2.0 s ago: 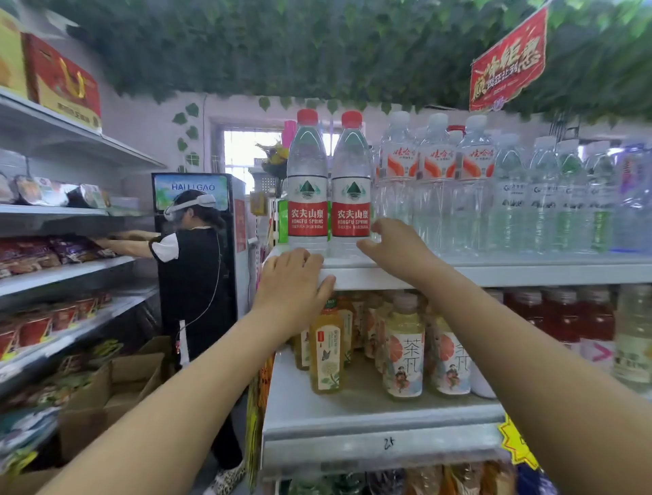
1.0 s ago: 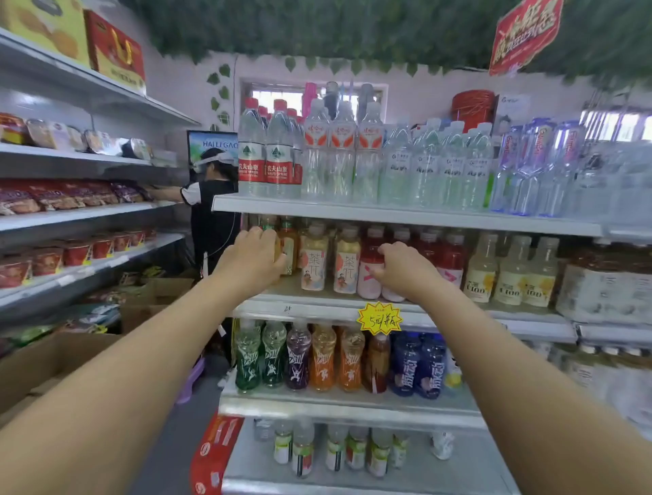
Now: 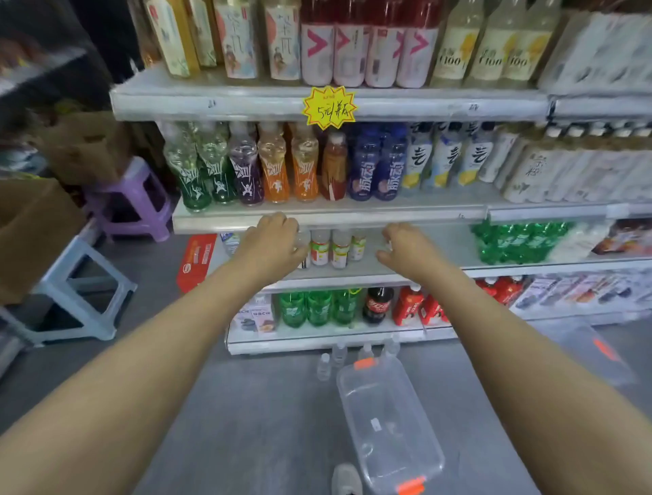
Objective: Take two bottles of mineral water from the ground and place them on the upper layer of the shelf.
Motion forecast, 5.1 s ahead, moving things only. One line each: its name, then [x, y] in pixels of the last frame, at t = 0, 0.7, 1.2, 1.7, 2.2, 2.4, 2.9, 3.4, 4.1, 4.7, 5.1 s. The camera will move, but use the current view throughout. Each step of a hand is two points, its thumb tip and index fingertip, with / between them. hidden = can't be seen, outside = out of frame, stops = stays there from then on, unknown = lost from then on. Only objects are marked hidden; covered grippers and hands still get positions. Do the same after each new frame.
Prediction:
clear water bottle with white cap: [339, 353] [339, 353] [339, 353] [338, 352] [336, 351] [334, 347] [335, 305] [332, 232] outside outside outside
clear water bottle with white cap: [324, 367] [324, 367] [324, 367] [325, 365] [315, 363] [308, 358] [288, 314] [247, 232] outside outside outside
left hand: [305, 238]/[293, 226] [321, 320]/[311, 316] [323, 357]/[316, 350] [334, 371]/[323, 356] [324, 364]/[311, 354] [317, 356]/[305, 350] [297, 306]/[282, 300] [269, 194]/[245, 182] unknown
right hand: [379, 251]/[387, 239] [364, 322]/[367, 317] [339, 350]/[344, 338] [332, 361]/[337, 347] [332, 354]/[337, 342] [330, 348]/[337, 338] [336, 302]/[337, 291] [329, 197]/[336, 194] outside unknown

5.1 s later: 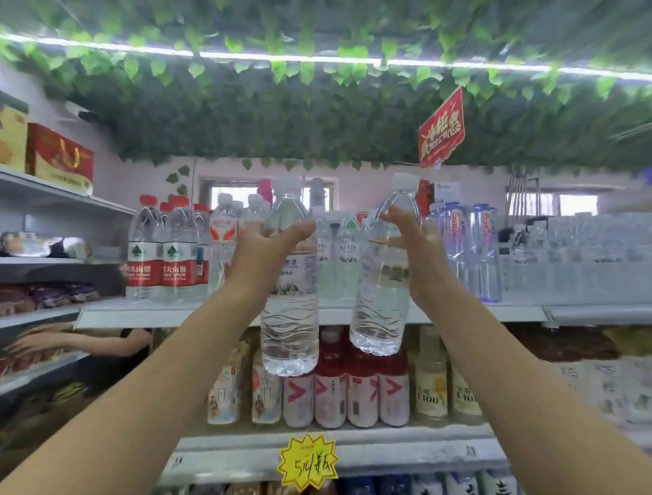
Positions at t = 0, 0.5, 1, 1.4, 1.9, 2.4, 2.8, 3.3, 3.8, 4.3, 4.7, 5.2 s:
clear water bottle with white cap: [386, 269] [327, 247] [324, 255] [324, 254] [319, 253] [319, 252] [318, 253] [318, 251] [319, 251] [313, 249] stops
clear water bottle with white cap: [289, 279] [264, 262] [278, 261] [280, 263] [279, 265] [276, 263] [279, 264] [282, 267] [279, 271] [275, 277] [247, 308] [275, 327]
left hand: [311, 221]/[285, 225] [279, 220]/[268, 223] [296, 221]/[282, 225] [303, 226]/[283, 227] [293, 227]/[278, 227] [290, 225]/[277, 226] [294, 226]/[281, 227] [298, 230]/[283, 230] [296, 233]/[275, 230] [292, 234]/[272, 235] [281, 256]/[265, 260] [296, 278]/[300, 279]
right hand: [382, 208]/[384, 214] [312, 205]/[328, 211] [317, 238]/[334, 234] [324, 258]/[331, 251] [303, 256]/[327, 251] [319, 268]/[324, 269] [316, 267]/[333, 269] [300, 271]/[333, 269] [298, 272]/[339, 266] [320, 264]/[328, 266] [266, 308]/[256, 310] [279, 324]/[292, 321]

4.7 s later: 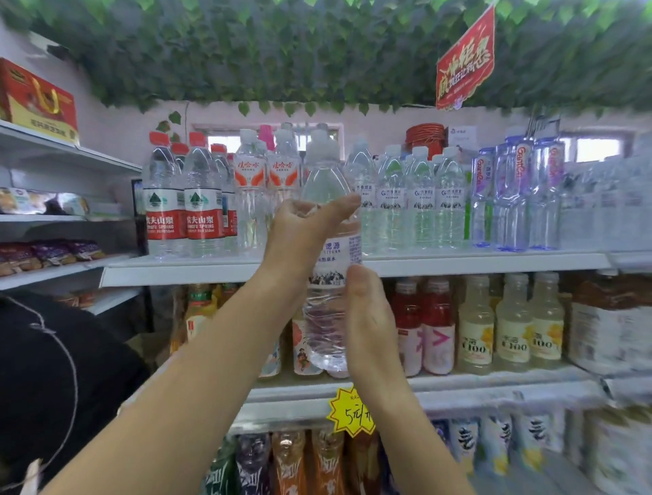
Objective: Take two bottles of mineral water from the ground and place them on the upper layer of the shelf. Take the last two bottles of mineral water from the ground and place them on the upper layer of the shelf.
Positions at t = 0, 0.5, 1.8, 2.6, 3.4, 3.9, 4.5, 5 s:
clear water bottle with white cap: [330, 260] [374, 283] [404, 197] [401, 197] [403, 196] [403, 196] hidden hidden
left hand: [373, 193]/[330, 202] [400, 219]/[374, 225] [367, 272]/[348, 261] [360, 270]/[347, 258] [360, 277]/[351, 250] [308, 418]/[288, 393] outside outside
right hand: [355, 260]/[326, 263] [374, 279]/[371, 275] [404, 197]/[418, 197] [392, 221]/[401, 222] [410, 245]/[424, 229] [435, 394]/[435, 362] outside outside

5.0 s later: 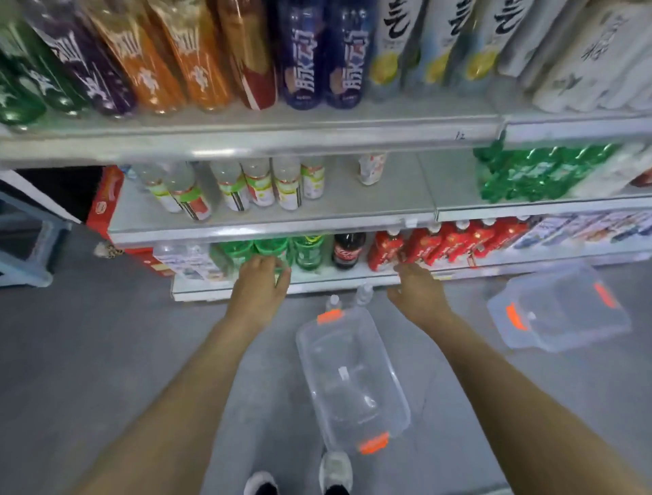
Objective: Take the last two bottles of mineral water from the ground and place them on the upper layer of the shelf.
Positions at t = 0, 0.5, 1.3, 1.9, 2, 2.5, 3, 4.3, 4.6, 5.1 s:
clear water bottle with white cap: [363, 297] [363, 297] [363, 294] [365, 293] [365, 291] [369, 269] [401, 228] hidden hidden hidden
clear water bottle with white cap: [333, 304] [333, 304] [334, 302] [329, 297] [326, 294] [318, 274] [279, 253] hidden hidden hidden
left hand: [284, 269]/[277, 266] [318, 295]/[314, 293] [339, 309]/[339, 298] [332, 297]/[329, 287] [328, 293]/[326, 283] [320, 261]/[315, 252] [270, 191]/[264, 178] unknown
right hand: [390, 288]/[397, 268] [373, 311]/[381, 297] [358, 301]/[366, 287] [361, 297]/[369, 285] [361, 294]/[370, 284] [366, 268]/[373, 260] [391, 197]/[409, 175] unknown

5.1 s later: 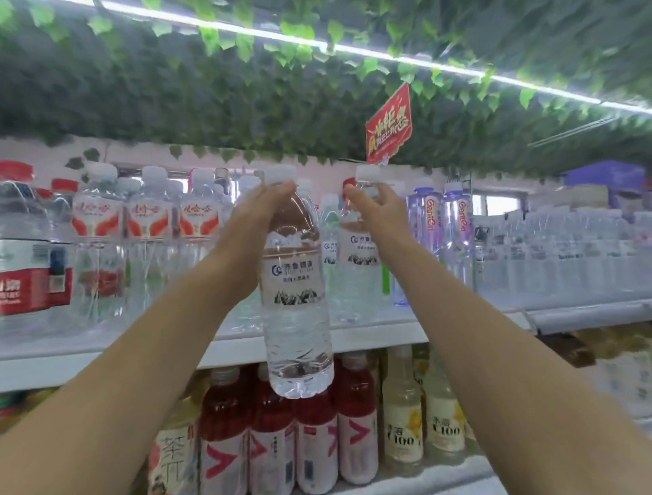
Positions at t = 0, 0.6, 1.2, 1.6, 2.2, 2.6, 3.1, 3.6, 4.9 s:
clear water bottle with white cap: [362, 248] [342, 251] stops
clear water bottle with white cap: [293, 285] [294, 286] [301, 293] [342, 298] [387, 301] [403, 251] [399, 244] [381, 249] [379, 251]
left hand: [295, 185]/[303, 209] [298, 189]/[307, 209] [303, 190]/[313, 211] [345, 187]/[353, 206] [389, 192]/[381, 217] [344, 304]/[334, 303] [334, 347]/[323, 329] [341, 339]/[325, 322] [341, 341]/[323, 326]
right hand: [344, 189]/[358, 188] [328, 202]/[346, 199] [333, 237]/[361, 220] [375, 263]/[344, 268] [391, 294]/[378, 294] [412, 247]/[398, 249] [401, 235]/[411, 244] [379, 247]/[398, 246] [374, 293]/[392, 271]

